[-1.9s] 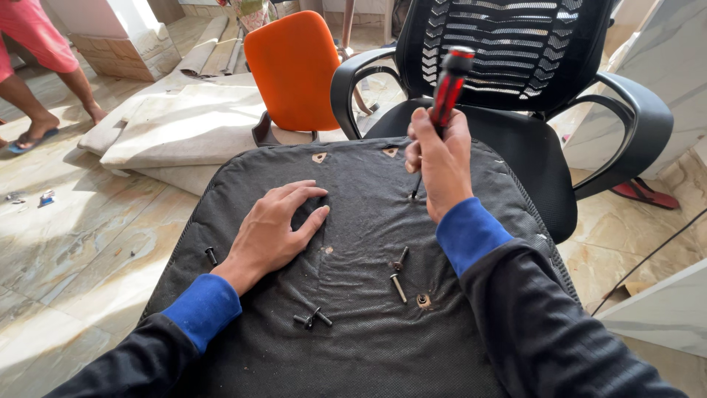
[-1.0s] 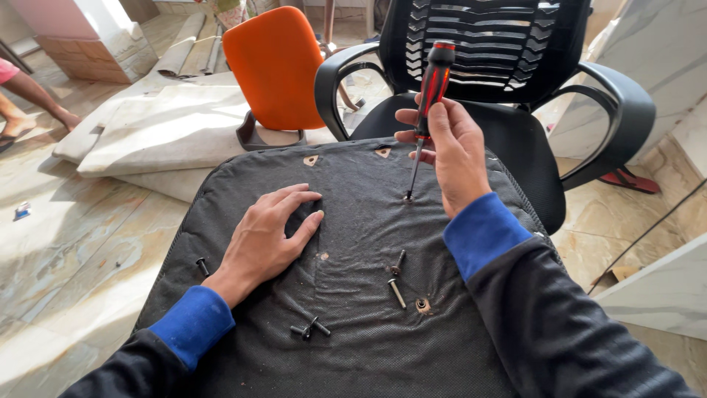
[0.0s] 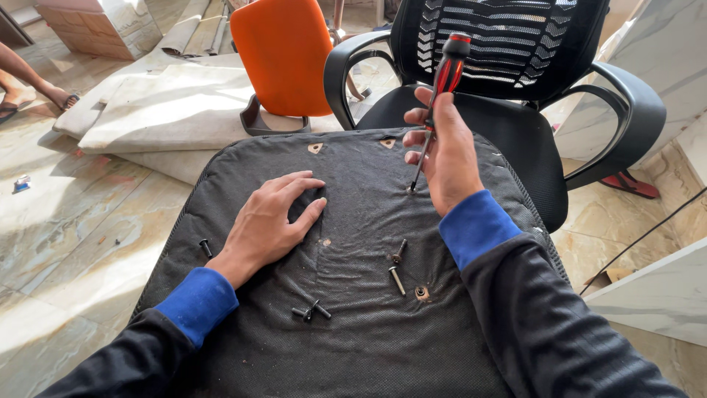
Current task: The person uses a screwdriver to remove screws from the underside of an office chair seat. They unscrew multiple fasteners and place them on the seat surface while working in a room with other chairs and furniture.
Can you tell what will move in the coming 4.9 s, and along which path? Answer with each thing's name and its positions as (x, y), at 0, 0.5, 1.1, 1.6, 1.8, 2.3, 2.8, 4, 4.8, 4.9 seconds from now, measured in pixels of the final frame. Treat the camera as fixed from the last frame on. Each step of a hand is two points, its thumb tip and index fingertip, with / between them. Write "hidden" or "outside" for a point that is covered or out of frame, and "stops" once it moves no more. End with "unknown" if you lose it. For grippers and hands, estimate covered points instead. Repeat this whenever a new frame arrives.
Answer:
red and black screwdriver: (441, 94) (466, 104) (458, 102) (436, 87) (449, 85) (433, 98) (422, 91) (453, 104) (449, 96) (439, 91)
left hand: (323, 205)/(319, 186) (321, 205)/(317, 185) (319, 205)/(306, 177) (314, 204)/(295, 174) stops
right hand: (444, 98)/(420, 94) (470, 94)/(438, 95) (441, 106)/(427, 111) (432, 99)/(418, 98) (444, 92)/(423, 89) (404, 105)/(414, 106) (409, 105)/(410, 101) (429, 99)/(433, 99) (456, 89)/(430, 86) (444, 93)/(422, 86)

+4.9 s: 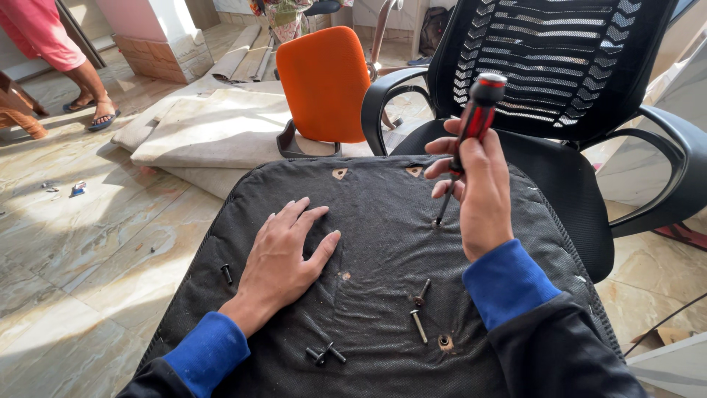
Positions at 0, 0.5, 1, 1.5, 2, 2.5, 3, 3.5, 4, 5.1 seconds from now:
red and black screwdriver: (470, 135) (493, 144) (474, 139) (454, 140) (455, 127) (471, 129) (463, 135) (487, 132) (478, 139) (475, 133)
right hand: (475, 137)/(452, 128) (472, 140)/(466, 134) (456, 138)/(447, 142) (436, 151)/(445, 144) (457, 141)/(447, 136) (477, 136)/(454, 135) (456, 144)/(450, 142) (483, 135)/(475, 135) (464, 142)/(469, 137) (480, 136)/(461, 124)

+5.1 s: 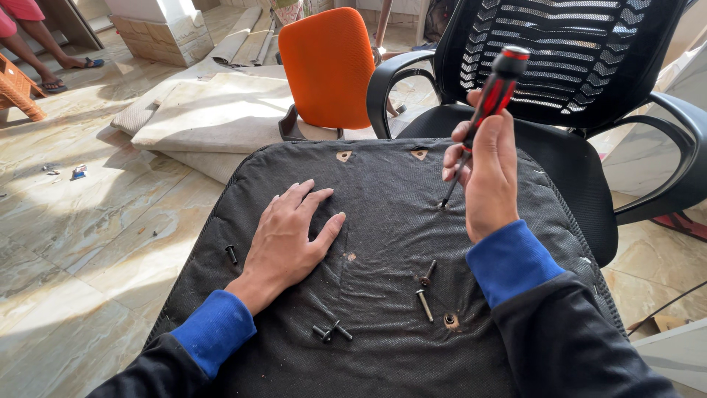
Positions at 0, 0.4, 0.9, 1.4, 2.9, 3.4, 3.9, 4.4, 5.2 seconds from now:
red and black screwdriver: (485, 113) (481, 111) (474, 109) (480, 109) (502, 113) (473, 109) (487, 106) (494, 109) (483, 112)
right hand: (490, 116)/(469, 104) (487, 112)/(458, 110) (484, 113)/(455, 112) (495, 110)/(460, 109) (508, 113)/(480, 106) (475, 114)/(456, 105) (485, 114)/(472, 109) (487, 114)/(472, 110) (493, 114)/(461, 109)

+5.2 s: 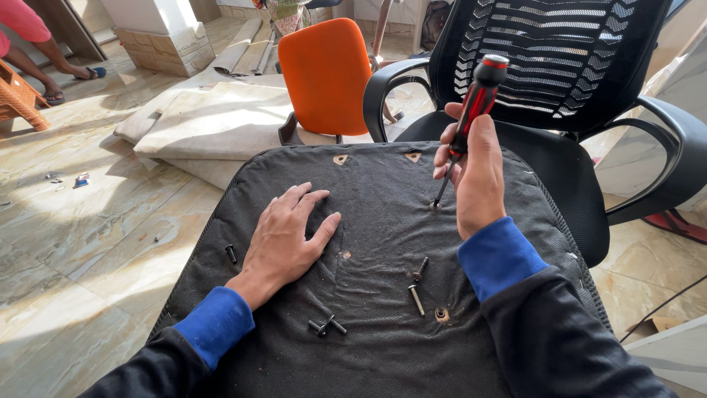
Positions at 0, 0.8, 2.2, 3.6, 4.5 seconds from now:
red and black screwdriver: (471, 115) (476, 118) (484, 116) (491, 100) (444, 184)
right hand: (480, 117)/(451, 113) (466, 115)/(459, 114) (476, 115)/(464, 110) (476, 101)/(467, 106) (426, 207)/(446, 190)

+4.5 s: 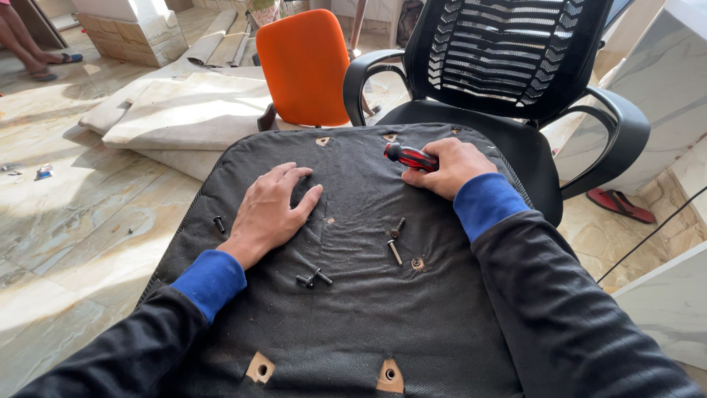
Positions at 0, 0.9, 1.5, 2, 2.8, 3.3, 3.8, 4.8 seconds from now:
red and black screwdriver: (418, 159) (417, 204) (423, 215) (424, 213) (423, 203) (419, 204) (422, 205) (467, 113)
dark metal bolt: (398, 228) (396, 229) (403, 238) (416, 248) (412, 235) (413, 239) (411, 241) (416, 244)
left hand: (318, 190)/(305, 171) (328, 202)/(332, 187) (321, 198)/(319, 181) (320, 201)/(314, 179) (404, 240)/(395, 191) (412, 248)/(397, 187) (412, 245)/(400, 202) (417, 246)/(409, 223)
right hand: (402, 180)/(420, 166) (400, 231)/(392, 208) (412, 242)/(405, 231) (421, 240)/(411, 242) (416, 229)/(406, 223) (412, 231)/(412, 212) (414, 229)/(415, 201) (472, 109)/(447, 92)

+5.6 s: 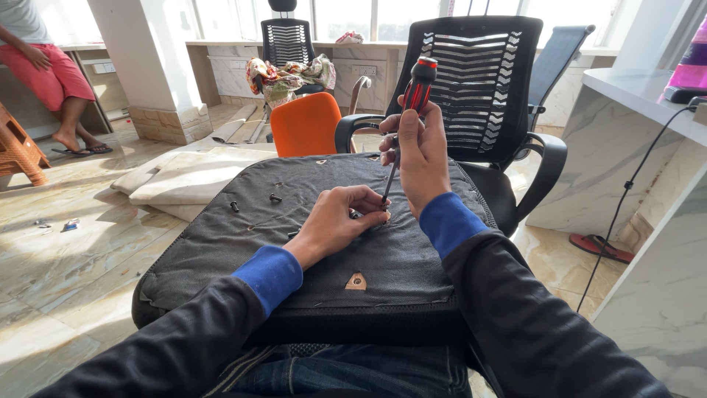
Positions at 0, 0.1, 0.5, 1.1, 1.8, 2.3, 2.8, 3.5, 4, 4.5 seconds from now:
red and black screwdriver: (410, 114) (409, 112) (408, 113) (390, 117) (398, 115) (399, 113) (391, 116) (395, 114) stops
right hand: (408, 112)/(401, 104) (406, 112)/(400, 104) (403, 113)/(403, 105) (397, 111)/(374, 104) (400, 109)/(379, 106) (395, 111)/(381, 104) (379, 120)/(381, 113) (398, 111)/(375, 111) stops

